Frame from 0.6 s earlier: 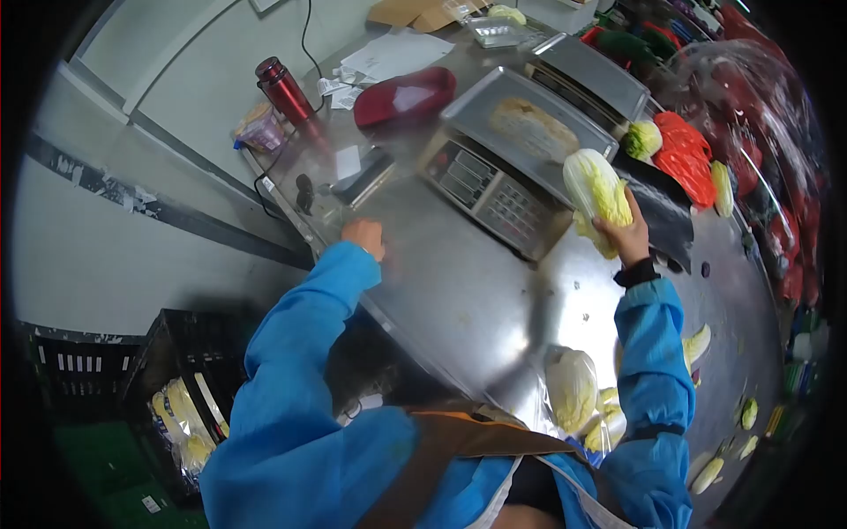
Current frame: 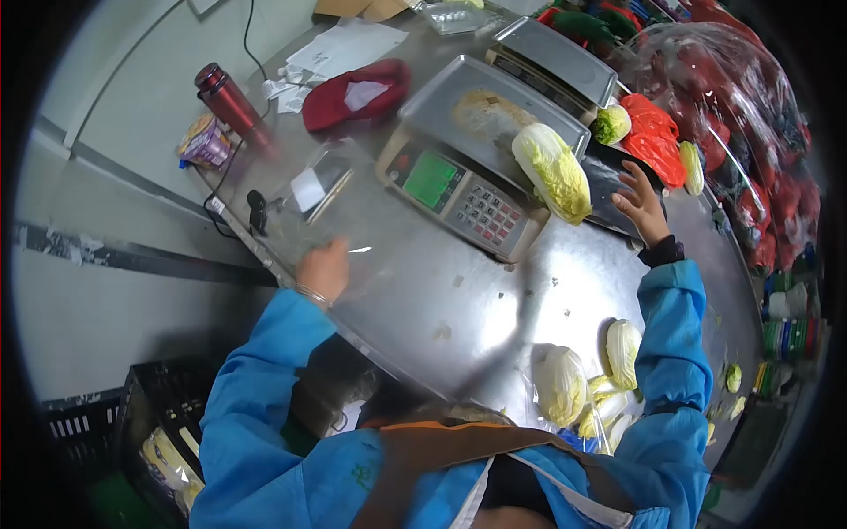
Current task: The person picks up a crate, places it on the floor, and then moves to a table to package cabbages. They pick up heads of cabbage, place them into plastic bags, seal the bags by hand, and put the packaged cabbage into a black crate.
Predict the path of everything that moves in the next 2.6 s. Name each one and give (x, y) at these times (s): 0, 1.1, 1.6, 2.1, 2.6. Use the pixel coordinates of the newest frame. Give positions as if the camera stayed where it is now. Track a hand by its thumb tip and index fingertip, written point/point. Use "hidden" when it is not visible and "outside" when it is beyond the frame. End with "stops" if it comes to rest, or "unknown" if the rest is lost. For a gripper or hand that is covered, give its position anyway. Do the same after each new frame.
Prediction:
pale yellow napa cabbage: (552, 172) (519, 394) (487, 374) (507, 376) (487, 421)
clear plastic bag with label: (318, 214) (476, 393) (450, 374) (497, 379) (485, 432)
left hand: (344, 259)/(342, 257) (482, 421)/(522, 386) (551, 444)/(587, 432) (466, 451)/(463, 449) (467, 511)/(470, 507)
right hand: (611, 197)/(624, 163) (531, 408)/(521, 369) (502, 418)/(493, 367) (511, 413)/(548, 359) (475, 454)/(502, 428)

